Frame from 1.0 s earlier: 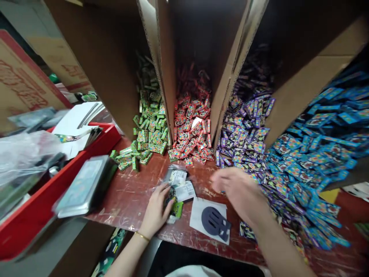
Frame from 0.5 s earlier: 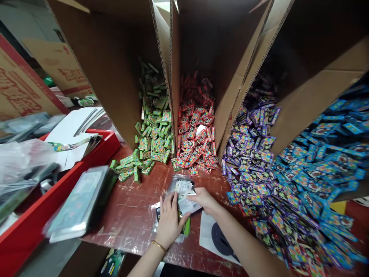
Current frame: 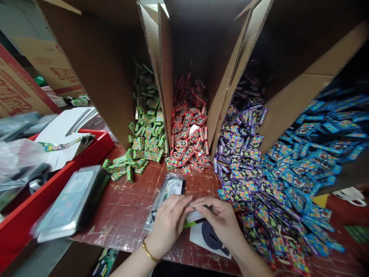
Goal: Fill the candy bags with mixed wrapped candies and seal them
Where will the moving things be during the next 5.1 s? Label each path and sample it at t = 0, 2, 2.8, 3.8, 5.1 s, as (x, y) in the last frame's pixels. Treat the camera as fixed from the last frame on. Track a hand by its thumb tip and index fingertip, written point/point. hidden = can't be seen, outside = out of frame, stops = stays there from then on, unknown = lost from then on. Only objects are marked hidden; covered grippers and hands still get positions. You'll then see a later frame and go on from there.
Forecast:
green and black printed candy bag: (193, 215) (193, 211) (127, 239) (204, 234) (209, 229)
left hand: (189, 210)/(194, 199) (175, 197)/(167, 186) (122, 221)/(127, 216) (202, 208)/(203, 205) (207, 204)/(207, 202)
right hand: (198, 207)/(195, 209) (210, 229)/(206, 224) unknown

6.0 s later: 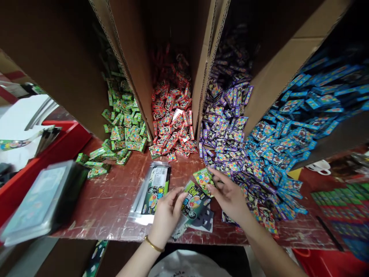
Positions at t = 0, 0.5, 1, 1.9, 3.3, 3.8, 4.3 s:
green and black printed candy bag: (188, 209) (194, 226) (193, 221) (171, 209) (190, 221) (185, 216) (186, 225)
green candy packet: (204, 182) (213, 189) (205, 187) hidden hidden hidden hidden
purple candy packet: hidden hidden hidden hidden (208, 158) (206, 166) (196, 178)
left hand: (184, 195)/(185, 191) (193, 197)/(195, 196) (191, 197)/(193, 195) (165, 186)/(170, 188) (187, 194)/(189, 196) (181, 188)/(182, 187) (185, 194)/(190, 193)
right hand: (209, 186)/(207, 170) (215, 191)/(208, 179) (208, 191)/(204, 187) (187, 165)/(190, 159) (198, 163)/(199, 162) (212, 167)/(209, 160) (202, 178)/(198, 175)

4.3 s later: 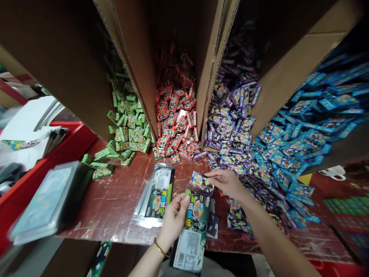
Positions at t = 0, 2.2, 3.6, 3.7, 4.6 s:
green and black printed candy bag: (192, 231) hidden (192, 241) stops
blue candy packet: hidden (278, 133) (199, 191) stops
right hand: (208, 183)/(203, 179) (269, 133)/(270, 134) (199, 191)/(194, 182) (199, 190)/(194, 183) (197, 187)/(190, 182)

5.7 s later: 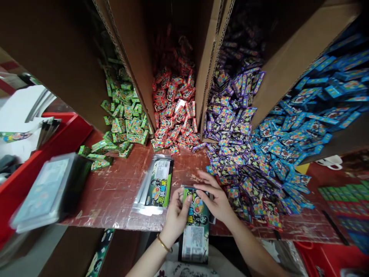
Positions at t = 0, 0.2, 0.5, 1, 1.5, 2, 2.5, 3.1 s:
green and black printed candy bag: (195, 224) (196, 226) (197, 231) (202, 230) (203, 235) (191, 235) (187, 231) (186, 230)
left hand: (190, 198)/(187, 189) (188, 197)/(186, 189) (193, 197)/(195, 197) (198, 193)/(198, 193) (204, 192)/(203, 199) (184, 202)/(182, 200) (179, 197)/(178, 196) (177, 196)/(177, 196)
right hand: (202, 193)/(198, 187) (207, 198)/(208, 191) (205, 198)/(203, 196) (206, 194)/(204, 193) (209, 195)/(207, 196) (198, 187)/(197, 185) (189, 184)/(188, 186) (184, 182)/(182, 172)

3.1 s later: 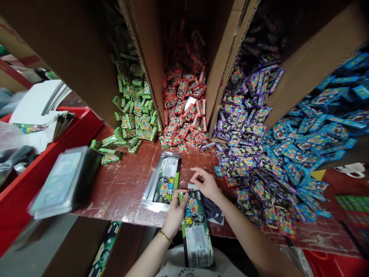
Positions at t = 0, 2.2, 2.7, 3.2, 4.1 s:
green and black printed candy bag: (196, 228) (211, 205) (209, 215) (205, 219) (213, 240)
right hand: (194, 179)/(192, 170) (230, 189)/(229, 181) (215, 201)/(219, 189) (205, 195)/(208, 184) (221, 189)/(221, 193)

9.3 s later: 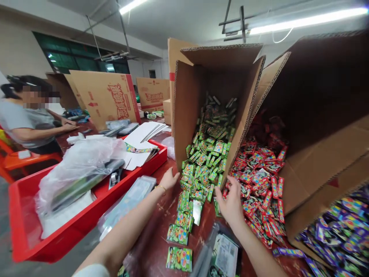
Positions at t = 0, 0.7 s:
left hand: (180, 174)/(176, 172) (182, 167)/(181, 174)
right hand: (217, 190)/(223, 180) (228, 173)/(229, 173)

